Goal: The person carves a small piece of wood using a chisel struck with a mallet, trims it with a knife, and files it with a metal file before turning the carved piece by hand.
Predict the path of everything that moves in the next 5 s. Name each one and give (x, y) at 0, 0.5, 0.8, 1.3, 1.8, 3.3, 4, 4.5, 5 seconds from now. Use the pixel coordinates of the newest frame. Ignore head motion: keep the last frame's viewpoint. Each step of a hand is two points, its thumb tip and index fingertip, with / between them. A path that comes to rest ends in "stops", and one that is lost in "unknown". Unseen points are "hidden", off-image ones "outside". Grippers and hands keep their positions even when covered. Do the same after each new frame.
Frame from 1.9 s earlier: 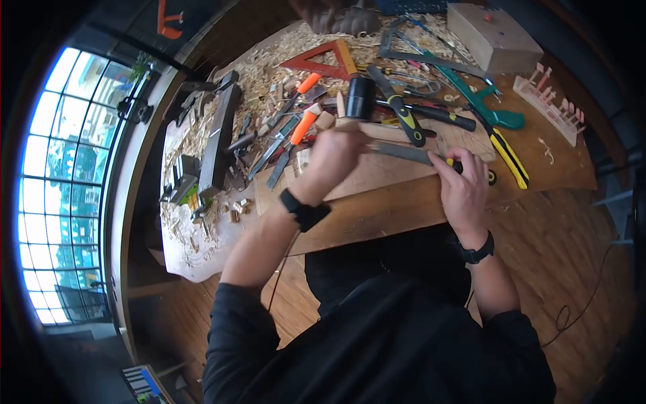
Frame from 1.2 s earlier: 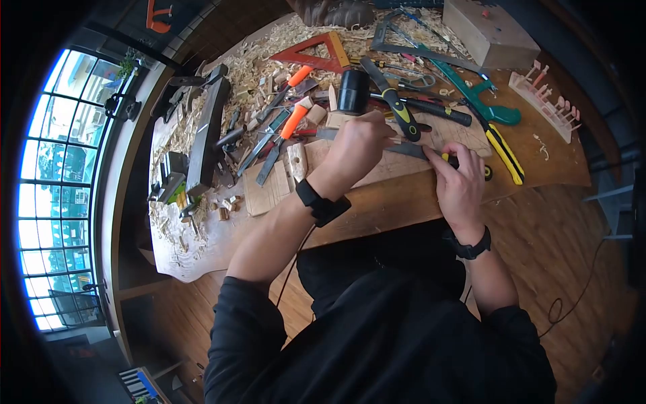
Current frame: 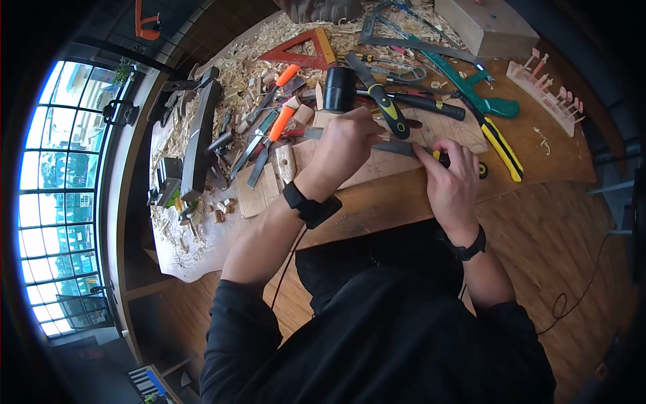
small heart-shaped wooden piece: (383, 138) (372, 144) (394, 150) (268, 103) (183, 98) (207, 63) (201, 64) stops
left hand: (371, 138)/(376, 130) (362, 146)/(367, 137) (382, 153)/(387, 147) (257, 123)/(265, 95) (173, 121)/(187, 83) (195, 85)/(197, 57) (194, 88)/(188, 60) (197, 87)/(184, 60) (199, 90)/(183, 63)
right hand: (430, 164)/(418, 147) (430, 164)/(417, 146) (429, 165)/(416, 148) (419, 165)/(417, 145) (265, 136)/(246, 98) (214, 69)/(211, 43) (208, 74)/(203, 46) (216, 73)/(201, 47) (212, 71)/(203, 47)

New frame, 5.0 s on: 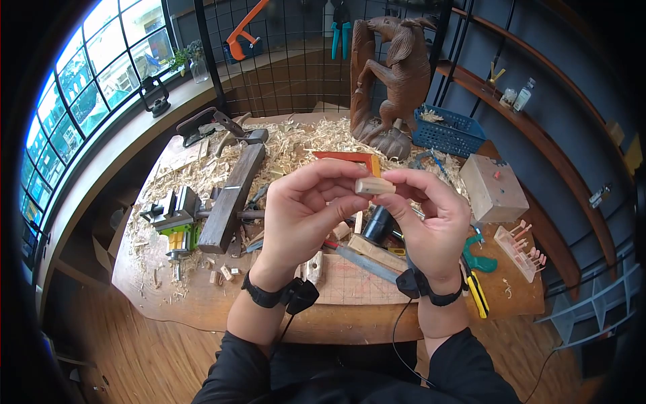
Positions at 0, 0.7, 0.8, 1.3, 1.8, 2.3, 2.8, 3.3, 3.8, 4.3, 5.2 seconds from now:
small heart-shaped wooden piece: (374, 187) (372, 191) (372, 191) (366, 181) (374, 186) (371, 199) (373, 195) (364, 190) (361, 193) (363, 184) (379, 190)
left hand: (360, 204)/(362, 171) (369, 206)/(366, 180) (369, 206)/(367, 180) (360, 193)/(353, 156) (362, 196)/(369, 169) (359, 200)/(371, 176) (359, 200)/(369, 177) (365, 203)/(368, 178) (368, 212)/(369, 177) (360, 193)/(366, 170) (373, 199)/(374, 170)
right hand: (378, 198)/(386, 176) (376, 196)/(369, 173) (376, 196)/(369, 173) (377, 196)/(377, 168) (373, 205)/(381, 178) (363, 212)/(371, 184) (362, 209)/(372, 178) (367, 207)/(381, 175) (375, 200)/(381, 181) (371, 199)/(376, 179) (373, 210)/(388, 180)

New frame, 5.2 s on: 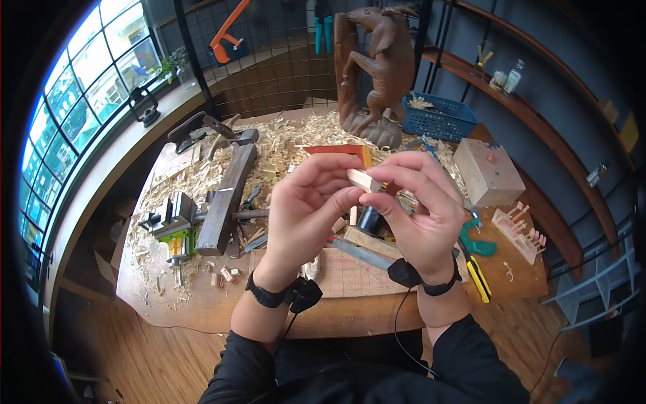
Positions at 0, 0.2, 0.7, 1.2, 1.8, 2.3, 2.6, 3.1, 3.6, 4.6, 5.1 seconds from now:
small heart-shaped wooden piece: (363, 181) (370, 194) (427, 267) (411, 251) (383, 265) (383, 263) (375, 260) (383, 262) (392, 272) (419, 300) (399, 309)
left hand: (359, 190)/(358, 160) (366, 207)/(362, 175) (423, 277)/(436, 261) (409, 261)/(414, 246) (380, 267)/(384, 261) (382, 267)/(387, 261) (373, 264)/(379, 259) (379, 264)/(386, 261) (399, 274)/(410, 272) (414, 306)/(422, 295) (391, 314)/(404, 300)
right hand: (360, 200)/(371, 170) (375, 209)/(381, 184) (423, 265)/(430, 244) (434, 289)/(445, 274) (435, 291)/(442, 280) stops

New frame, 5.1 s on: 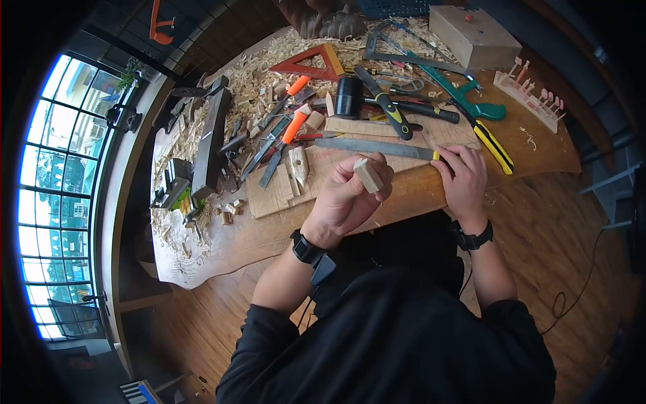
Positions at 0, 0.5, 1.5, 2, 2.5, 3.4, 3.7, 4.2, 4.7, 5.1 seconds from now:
small heart-shaped wooden piece: (368, 176) (366, 175) (384, 174) (386, 148) (387, 147) (398, 146) (391, 148) (402, 146) (393, 147) (397, 147)
left hand: (357, 183)/(375, 165) (354, 184)/(371, 167) (379, 182)/(386, 163) (379, 151)/(382, 143) (385, 148)/(386, 141) (394, 148)/(394, 141) (387, 149)/(389, 141) (397, 148)/(399, 141) (389, 150)/(392, 141) (391, 148)/(395, 139)

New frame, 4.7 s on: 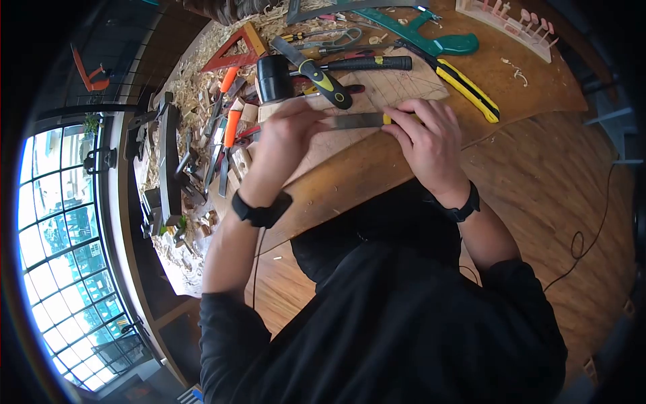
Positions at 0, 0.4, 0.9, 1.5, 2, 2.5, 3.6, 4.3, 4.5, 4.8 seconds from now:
small heart-shaped wooden piece: (328, 122) (332, 121) (315, 120) (360, 118) (346, 122) (317, 124) (316, 123) (343, 122) (323, 122) (309, 125)
left hand: (325, 127)/(325, 116) (327, 124)/(328, 112) (322, 122)/(320, 112) (350, 122)/(354, 113) (335, 128)/(342, 121) (321, 127)/(320, 117) (318, 127)/(318, 117) (325, 126)/(336, 119) (317, 129)/(324, 120) (311, 129)/(312, 120)

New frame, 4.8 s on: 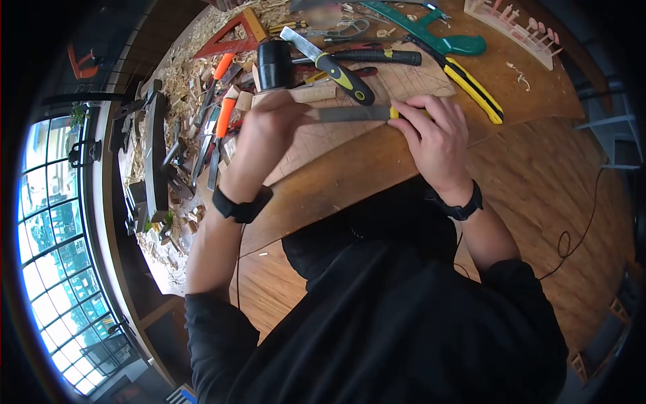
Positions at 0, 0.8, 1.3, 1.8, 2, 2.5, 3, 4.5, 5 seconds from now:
small heart-shaped wooden piece: (312, 115) (165, 129) (109, 160) (98, 166) (101, 176) (108, 181) (116, 163) (122, 143) (124, 139)
left hand: (314, 119)/(316, 110) (167, 158)/(167, 118) (114, 178)/(105, 144) (98, 182)/(95, 146) (108, 194)/(93, 154) (119, 201)/(100, 167) (123, 182)/(112, 150) (121, 148)/(113, 130) (123, 147)/(118, 126)

